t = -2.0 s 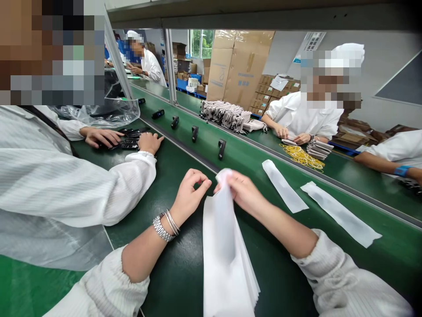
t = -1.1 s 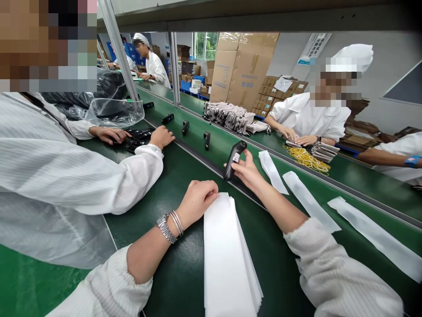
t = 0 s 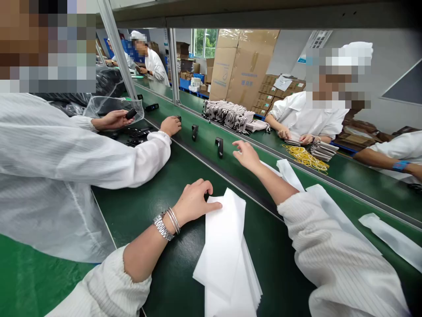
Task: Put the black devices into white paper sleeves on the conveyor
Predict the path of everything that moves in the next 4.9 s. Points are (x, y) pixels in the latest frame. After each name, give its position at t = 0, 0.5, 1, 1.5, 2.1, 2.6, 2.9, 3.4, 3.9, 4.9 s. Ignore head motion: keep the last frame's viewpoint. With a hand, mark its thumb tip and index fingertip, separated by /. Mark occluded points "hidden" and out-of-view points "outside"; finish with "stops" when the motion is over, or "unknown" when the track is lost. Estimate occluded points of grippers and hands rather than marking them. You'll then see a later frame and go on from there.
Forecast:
white paper sleeve: (223, 242) (222, 244) (219, 255) (219, 254) (221, 248) (261, 177) (272, 169) stops
white paper sleeve: hidden hidden hidden hidden hidden (224, 253) (224, 253) (224, 253) (223, 252) (237, 212)
black device: (220, 147) (224, 147) (248, 165) (243, 170) (226, 182) hidden hidden hidden hidden hidden
black device: (194, 132) (194, 132) (194, 132) (194, 132) (194, 132) (194, 132) (229, 151) (239, 158) (242, 165) hidden
left hand: (220, 204)/(211, 196) (235, 192)/(229, 193) (218, 194)/(214, 201) (218, 194)/(216, 200) (224, 194)/(221, 197) (218, 193)/(211, 191) (215, 191)/(211, 198) (218, 192)/(215, 196) (213, 190)/(210, 197) (211, 180)/(209, 185)
right hand: (235, 151)/(234, 145) (229, 154)/(226, 152) (246, 174)/(254, 156) (241, 177)/(250, 157) (229, 186)/(224, 175) (257, 148)/(253, 155) (232, 154)/(235, 149) (233, 166)/(243, 148) (235, 173)/(250, 150) (234, 173)/(228, 176)

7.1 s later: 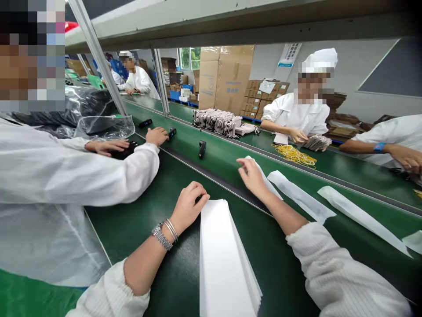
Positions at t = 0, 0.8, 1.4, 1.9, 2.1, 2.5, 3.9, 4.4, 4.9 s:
white paper sleeve: (223, 258) (223, 258) (223, 258) (221, 255) (221, 255) (225, 261) (407, 232) stops
black device: (202, 149) (202, 149) (202, 149) (224, 157) (223, 158) (225, 177) hidden hidden hidden
black device: (171, 134) (171, 134) (171, 134) (171, 134) (171, 134) (171, 134) (171, 134) (216, 153) (222, 178)
left hand: (207, 194)/(207, 200) (211, 203)/(208, 205) (208, 198)/(206, 205) (207, 196)/(208, 201) (209, 197)/(207, 201) (213, 203)/(211, 204) (209, 199)/(207, 206) stops
right hand: (242, 169)/(238, 164) (230, 181)/(226, 182) (231, 182)/(226, 182) (223, 163)/(226, 155) (226, 163)/(228, 154) (220, 185)/(233, 158) (229, 169)/(225, 158) (219, 158)/(218, 156) (216, 186)/(220, 164)

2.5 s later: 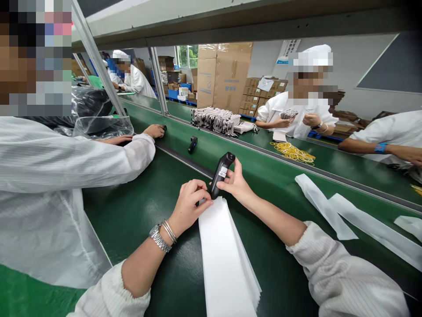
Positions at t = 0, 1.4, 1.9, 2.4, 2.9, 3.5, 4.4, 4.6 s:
white paper sleeve: (222, 257) (395, 223) stops
white paper sleeve: hidden (222, 255) (219, 251) (221, 251) (223, 214) (389, 223) stops
black device: (193, 144) (193, 144) (214, 151) (216, 177) hidden hidden hidden hidden
left hand: (211, 201)/(209, 202) (207, 197)/(205, 204) (207, 196)/(208, 201) (209, 197)/(208, 200) (200, 187)/(200, 193) (209, 197)/(208, 200) stops
right hand: (218, 183)/(230, 156) (227, 167)/(223, 156) (217, 157)/(216, 155) (213, 184)/(218, 162) (225, 167)/(223, 175) (231, 175)/(226, 175) (226, 180)/(222, 182) (226, 180)/(222, 182)

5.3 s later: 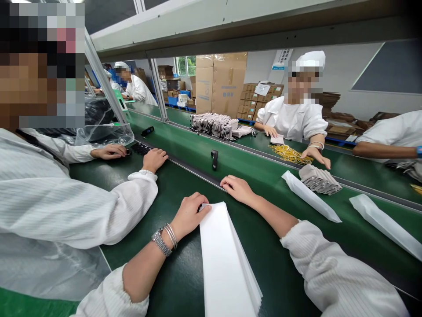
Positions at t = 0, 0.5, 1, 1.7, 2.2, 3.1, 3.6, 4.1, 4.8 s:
white paper sleeve: (223, 260) (223, 260) (223, 260) (222, 261) (224, 261) (252, 181) (276, 183) stops
black device: (214, 158) (214, 158) (214, 158) (240, 164) (222, 178) hidden hidden hidden hidden
left hand: (210, 204)/(209, 207) (210, 205)/(209, 207) (210, 205)/(209, 208) (209, 200)/(208, 208) (210, 202)/(209, 204) (202, 193)/(204, 200) (207, 198)/(207, 204) (209, 199)/(209, 205) (210, 201)/(211, 207)
right hand: (225, 184)/(222, 186) (225, 184)/(222, 186) (226, 184)/(222, 186) (242, 172)/(240, 169) (215, 184)/(224, 160) (245, 155)/(243, 161) (225, 183)/(219, 184) (222, 186)/(219, 188) (222, 186)/(219, 188)

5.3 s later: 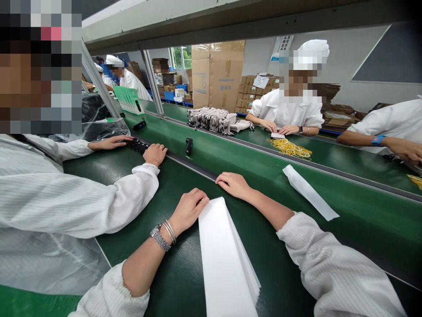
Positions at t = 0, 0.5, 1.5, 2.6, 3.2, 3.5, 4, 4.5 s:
white paper sleeve: (222, 257) (222, 257) (222, 257) (222, 257) (222, 257) (222, 257) (220, 257) (209, 249)
black device: (189, 146) (189, 146) (189, 146) (189, 146) (230, 159) (237, 162) (217, 172) hidden
left hand: (208, 197)/(209, 204) (208, 198)/(209, 203) (208, 198)/(209, 204) (209, 199)/(209, 204) (207, 204)/(203, 204) (205, 197)/(204, 206) (207, 197)/(205, 200) (195, 188)/(194, 194)
right hand: (220, 181)/(217, 184) (220, 181)/(216, 183) (220, 181)/(216, 183) (220, 181)/(216, 184) (227, 173)/(226, 169) (241, 166)/(241, 160) (214, 178)/(224, 152) (198, 201)/(201, 200)

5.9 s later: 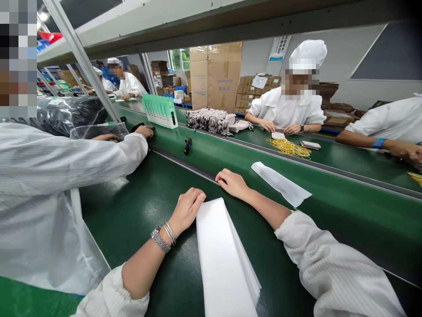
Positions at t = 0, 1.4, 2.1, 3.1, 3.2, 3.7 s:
left hand: (204, 194)/(207, 199) (205, 196)/(208, 202) (206, 197)/(208, 203) (206, 207)/(202, 205) (206, 207)/(201, 205) (203, 198)/(200, 207)
right hand: (221, 180)/(217, 181) (221, 180)/(217, 181) (221, 181)/(217, 181) (221, 180)/(216, 180) (221, 180)/(216, 180) (226, 173)/(224, 171)

